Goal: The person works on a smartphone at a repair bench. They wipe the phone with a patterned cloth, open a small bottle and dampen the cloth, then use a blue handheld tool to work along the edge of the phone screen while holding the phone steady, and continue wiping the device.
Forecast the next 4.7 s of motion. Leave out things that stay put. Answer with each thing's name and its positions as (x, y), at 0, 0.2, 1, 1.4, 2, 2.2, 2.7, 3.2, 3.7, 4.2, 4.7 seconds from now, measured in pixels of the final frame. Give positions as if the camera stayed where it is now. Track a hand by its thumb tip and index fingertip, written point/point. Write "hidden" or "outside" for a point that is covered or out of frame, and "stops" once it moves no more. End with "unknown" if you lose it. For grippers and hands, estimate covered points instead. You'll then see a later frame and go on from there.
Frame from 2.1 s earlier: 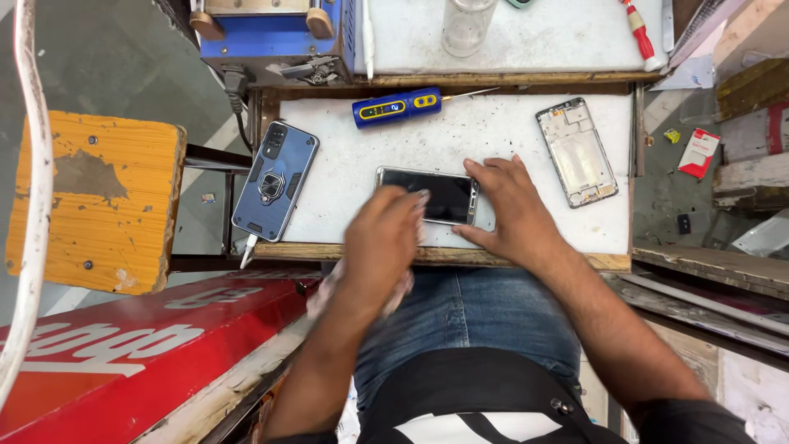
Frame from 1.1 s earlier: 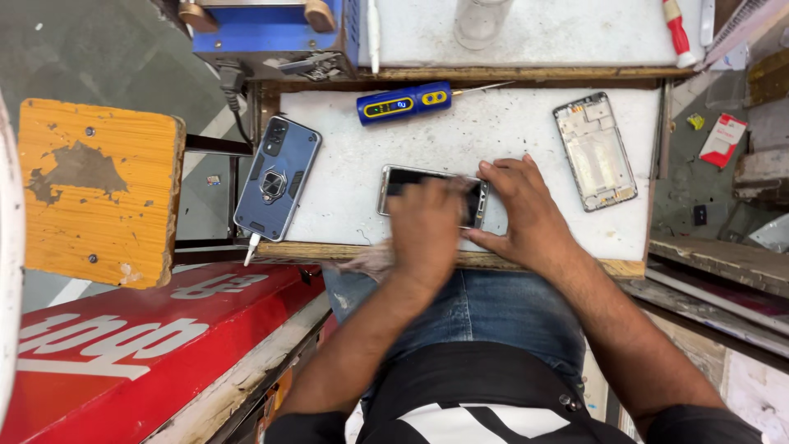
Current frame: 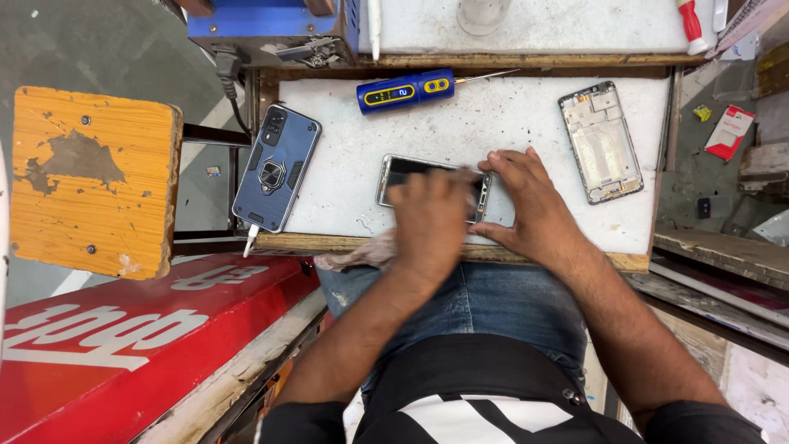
pink patterned cloth: (367, 254) (429, 264) (398, 260) (465, 198) (468, 205) (405, 255) (406, 209) (468, 226) (471, 228) (465, 225) (416, 263)
left hand: (455, 197)/(454, 175) (424, 194)/(428, 171) (467, 213)/(475, 190) (458, 215)/(461, 203) (459, 229)/(465, 203) (405, 222)/(396, 197) (418, 229)/(413, 206) (451, 248)/(458, 225) (451, 240)/(463, 224) (455, 245)/(459, 216) (396, 200)/(396, 173)
right hand: (475, 231)/(489, 153) (471, 236)/(490, 156) (480, 234)/(493, 158) (479, 235)/(491, 159) (483, 235)/(491, 162) (483, 235)/(490, 163) (486, 235)/(491, 166) (482, 236)/(483, 168) stops

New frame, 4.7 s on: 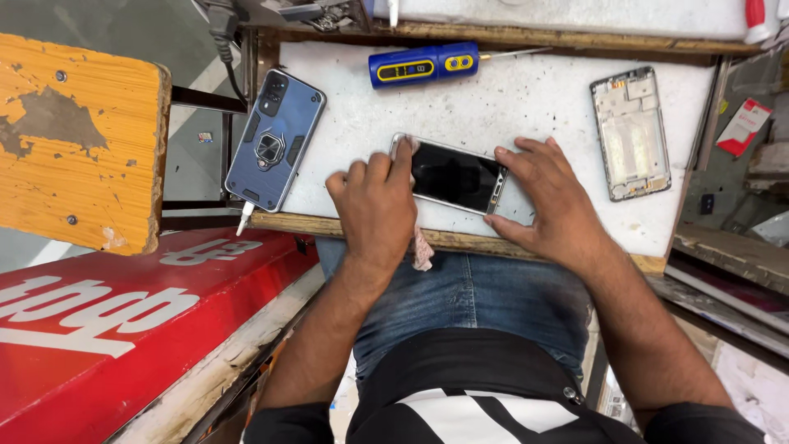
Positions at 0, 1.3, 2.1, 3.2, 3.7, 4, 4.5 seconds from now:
pink patterned cloth: (422, 249) (488, 176) (485, 194) (467, 216) (448, 242) (487, 184) (485, 181)
left hand: (404, 181)/(406, 152) (467, 204)/(472, 183) (446, 213)/(462, 175) (444, 229)/(457, 206) (436, 204)/(442, 182) (468, 204)/(479, 178) (474, 207)/(482, 178)

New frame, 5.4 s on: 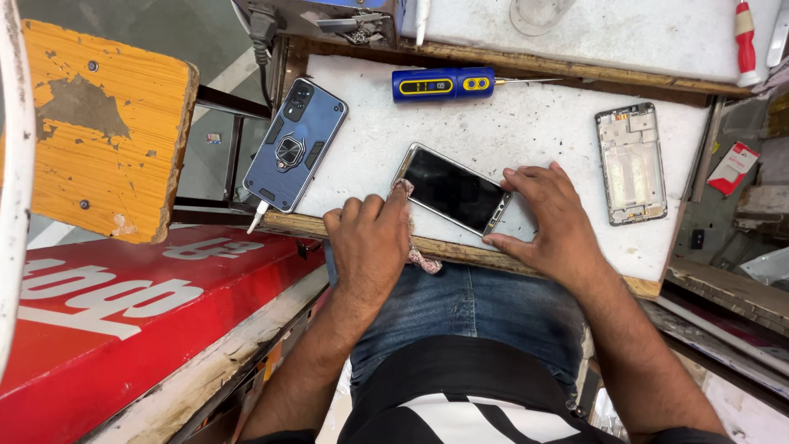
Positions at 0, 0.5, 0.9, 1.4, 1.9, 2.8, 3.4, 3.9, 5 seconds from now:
pink patterned cloth: (417, 253) (424, 259) (439, 262) (423, 259) (453, 204) (449, 259) (484, 198) (476, 217) (454, 267)
left hand: (403, 213)/(395, 191) (411, 216)/(411, 193) (435, 212)/(439, 188) (415, 200)/(415, 179) (446, 221)/(454, 193) (438, 202)/(446, 172) (462, 220)/(475, 195) (458, 242)/(470, 208) (442, 289)/(456, 257)
right hand: (488, 243)/(504, 170) (488, 242)/(504, 168) (498, 234)/(504, 176) (530, 209)/(515, 177) outside (568, 422)/(557, 393) (532, 219)/(528, 199) (522, 220)/(510, 177) (465, 269)/(471, 261)

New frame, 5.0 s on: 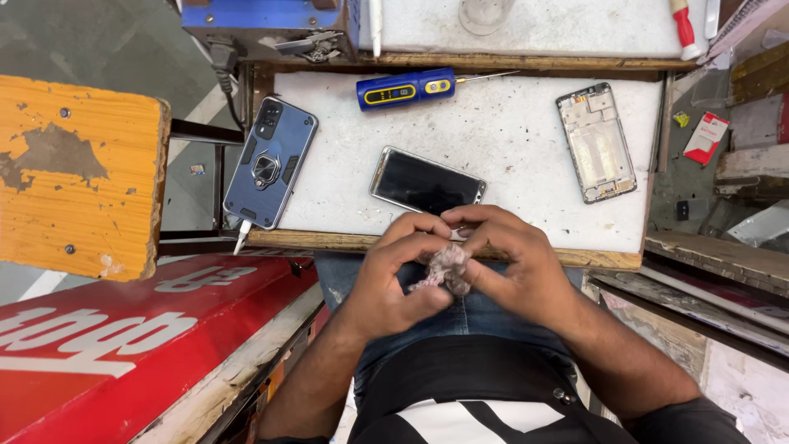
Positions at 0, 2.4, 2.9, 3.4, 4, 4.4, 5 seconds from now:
pink patterned cloth: (446, 266) hidden (411, 59) (378, 321) (339, 270) (339, 269) (391, 244)

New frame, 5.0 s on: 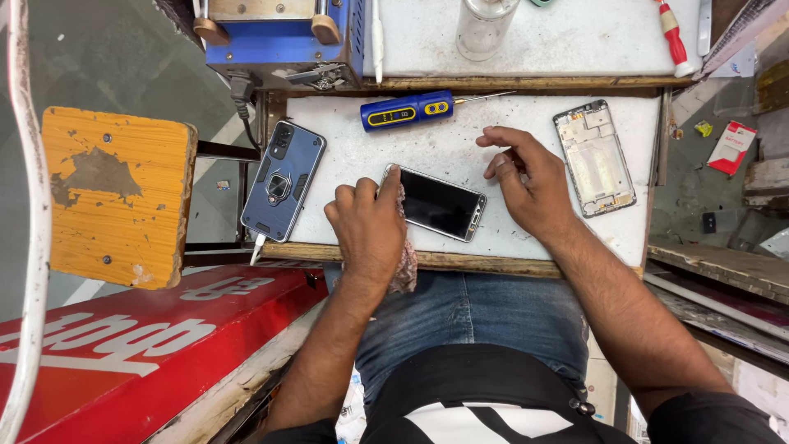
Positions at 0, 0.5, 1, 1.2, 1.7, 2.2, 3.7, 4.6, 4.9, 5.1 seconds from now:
pink patterned cloth: (404, 261) (353, 289) (408, 258) (362, 291) (358, 290) (359, 290) (375, 287) (413, 268) (415, 255) (410, 261)
left hand: (396, 207)/(399, 175) (422, 217)/(425, 182) (406, 225)/(401, 190) (442, 244)/(444, 216) (445, 254)/(448, 220) (451, 263)/(451, 225) (468, 220)/(469, 188) (392, 227)/(391, 193) (395, 217)/(396, 184) (384, 239)/(385, 211)
right hand: (500, 159)/(488, 134) (499, 159)/(488, 133) (509, 157)/(497, 125) (498, 163)/(486, 132) (497, 164)/(482, 136) (494, 168)/(478, 142) (501, 158)/(487, 136) (455, 242)/(429, 185) stops

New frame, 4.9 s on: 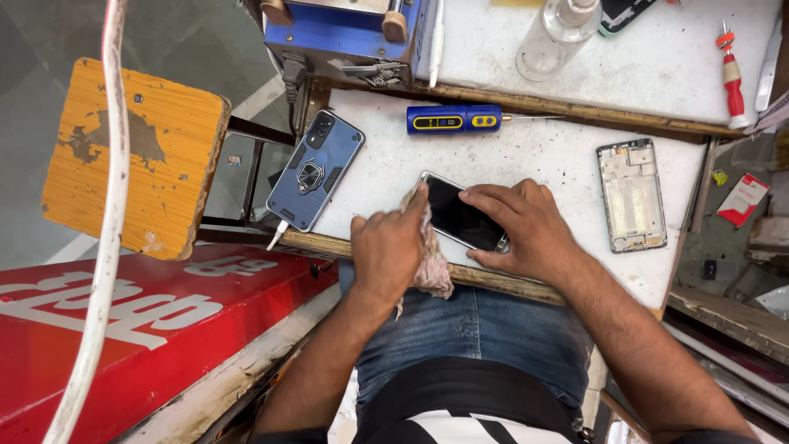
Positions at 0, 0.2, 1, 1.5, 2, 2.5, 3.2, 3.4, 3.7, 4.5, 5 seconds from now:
pink patterned cloth: (432, 263) (426, 268) (385, 286) (387, 287) (474, 267) (394, 285) (491, 283) (484, 284) (491, 275) (442, 266) (398, 285)
left hand: (416, 222)/(423, 190) (402, 243)/(408, 215) (475, 263)/(477, 235) (465, 253)/(470, 233) (464, 225)/(470, 201) (499, 237)/(508, 217) (490, 256)/(500, 232) (479, 268)/(490, 248) (488, 232)/(500, 212) (430, 218)/(437, 186) (505, 238)/(510, 217)
right hand: (473, 258)/(460, 196) (471, 261)/(460, 198) (539, 184)/(546, 155) (547, 180)/(556, 151) (551, 175)/(560, 148) (548, 179)/(555, 153) (544, 180)/(545, 158) (541, 185)/(541, 163) (545, 180)/(545, 158) (550, 179)/(548, 162) (557, 182)/(549, 160)

